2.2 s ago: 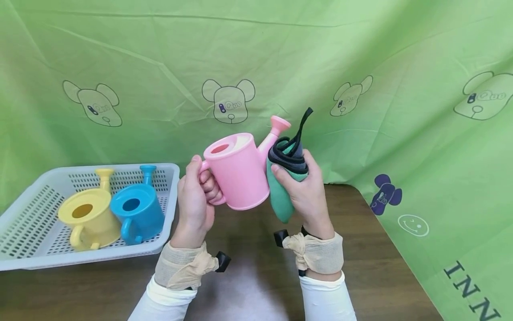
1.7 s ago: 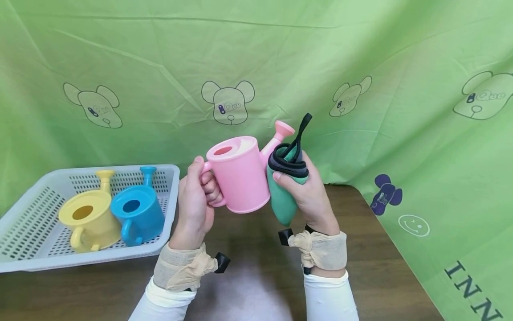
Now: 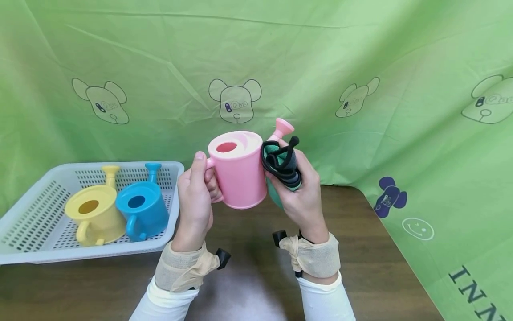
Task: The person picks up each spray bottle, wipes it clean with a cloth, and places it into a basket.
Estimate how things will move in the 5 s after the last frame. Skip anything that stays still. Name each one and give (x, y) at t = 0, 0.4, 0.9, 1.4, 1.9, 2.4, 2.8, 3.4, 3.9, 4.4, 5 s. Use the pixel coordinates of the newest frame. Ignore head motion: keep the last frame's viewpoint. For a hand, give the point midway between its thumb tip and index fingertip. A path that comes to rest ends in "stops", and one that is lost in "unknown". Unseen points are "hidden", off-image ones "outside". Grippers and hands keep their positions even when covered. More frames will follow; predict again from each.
pink watering can: (238, 170) (233, 167) (223, 161) (228, 162) (231, 165) (213, 151) (209, 152) (233, 163) (218, 151) (205, 151) (224, 167)
green cloth with black trim: (281, 167) (274, 171) (261, 177) (264, 173) (263, 174) (246, 185) (254, 182) (261, 174) (243, 188) (255, 184) (273, 172)
left hand: (208, 169) (203, 167) (196, 164) (206, 167) (213, 168) (197, 165) (191, 161) (224, 170) (203, 165) (171, 169) (181, 171)
right hand: (278, 159) (269, 166) (258, 176) (261, 169) (259, 170) (246, 181) (254, 179) (259, 166) (241, 183) (255, 180) (269, 165)

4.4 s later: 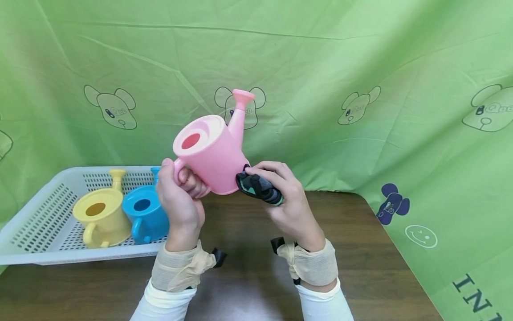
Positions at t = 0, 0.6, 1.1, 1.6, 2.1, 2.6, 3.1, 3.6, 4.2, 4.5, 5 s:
pink watering can: (212, 155) (229, 170) (237, 176) (219, 173) (205, 171) (206, 180) (202, 185) (218, 195) (207, 180) (204, 174) (208, 167)
green cloth with black trim: (259, 187) (276, 176) (294, 169) (302, 168) (288, 170) (289, 172) (298, 177) (273, 185) (274, 187) (273, 187) (271, 184)
left hand: (178, 172) (188, 174) (198, 176) (184, 174) (166, 181) (163, 186) (159, 183) (182, 180) (174, 165) (169, 164) (169, 174)
right hand: (259, 183) (273, 169) (293, 158) (301, 156) (289, 162) (288, 162) (295, 167) (273, 182) (269, 185) (267, 184) (267, 179)

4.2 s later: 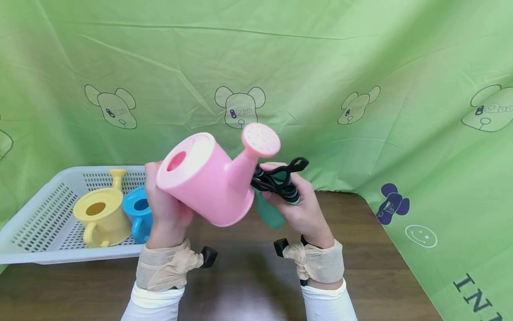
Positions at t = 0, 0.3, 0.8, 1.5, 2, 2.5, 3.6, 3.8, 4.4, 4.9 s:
pink watering can: (208, 179) (205, 174) (209, 167) (216, 163) (212, 168) (230, 188) (218, 179) (219, 179) (228, 181) (232, 186)
green cloth with black trim: (274, 186) (273, 186) (271, 183) (272, 181) (268, 180) (273, 176) (258, 192) (255, 195) (260, 184) (263, 181)
left hand: (175, 165) (169, 163) (170, 174) (196, 182) (204, 191) (225, 198) (207, 183) (207, 183) (222, 190) (225, 191)
right hand: (269, 185) (267, 184) (267, 178) (269, 175) (264, 174) (269, 168) (257, 191) (254, 193) (256, 183) (259, 178)

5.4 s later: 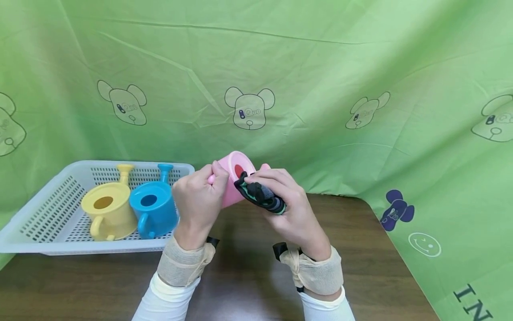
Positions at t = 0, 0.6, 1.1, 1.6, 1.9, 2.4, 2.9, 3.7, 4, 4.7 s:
pink watering can: (231, 177) (229, 170) (214, 160) (212, 155) (212, 155) (218, 159) (217, 160) (187, 164) (191, 158) (205, 152)
green cloth with black trim: (260, 193) (266, 189) (262, 191) (264, 193) (261, 196) (267, 191) (277, 183) (253, 197) (246, 205) (258, 192)
left hand: (217, 179) (198, 170) (179, 168) (180, 169) (192, 174) (201, 176) (204, 175) (187, 156) (185, 166) (178, 175)
right hand: (256, 193) (264, 185) (259, 189) (259, 191) (255, 193) (261, 184) (271, 174) (247, 199) (240, 206) (253, 189)

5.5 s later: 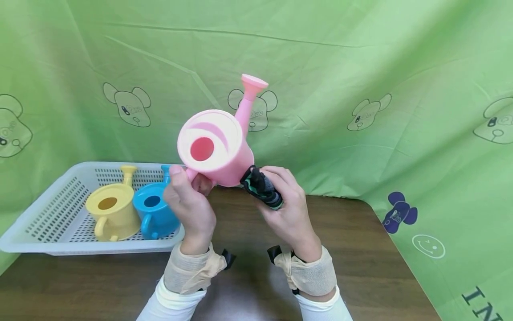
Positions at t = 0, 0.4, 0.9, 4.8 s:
pink watering can: (216, 149) (231, 158) (237, 168) hidden
green cloth with black trim: (261, 187) (269, 187) (283, 182) (301, 193)
left hand: (196, 177) (209, 177) (203, 178) unknown
right hand: (258, 184) (262, 181) (278, 172) (286, 192)

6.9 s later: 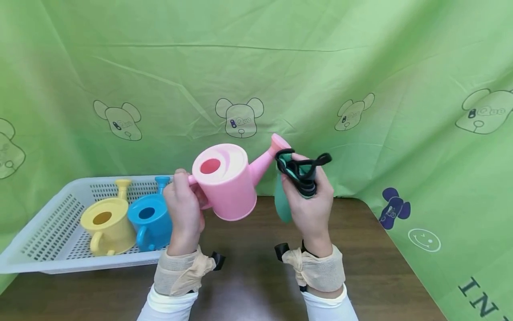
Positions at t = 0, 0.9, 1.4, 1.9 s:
pink watering can: (226, 182) (149, 183) (104, 208) (65, 228)
left hand: (191, 183) (107, 186) unknown
right hand: (292, 167) (305, 162) stops

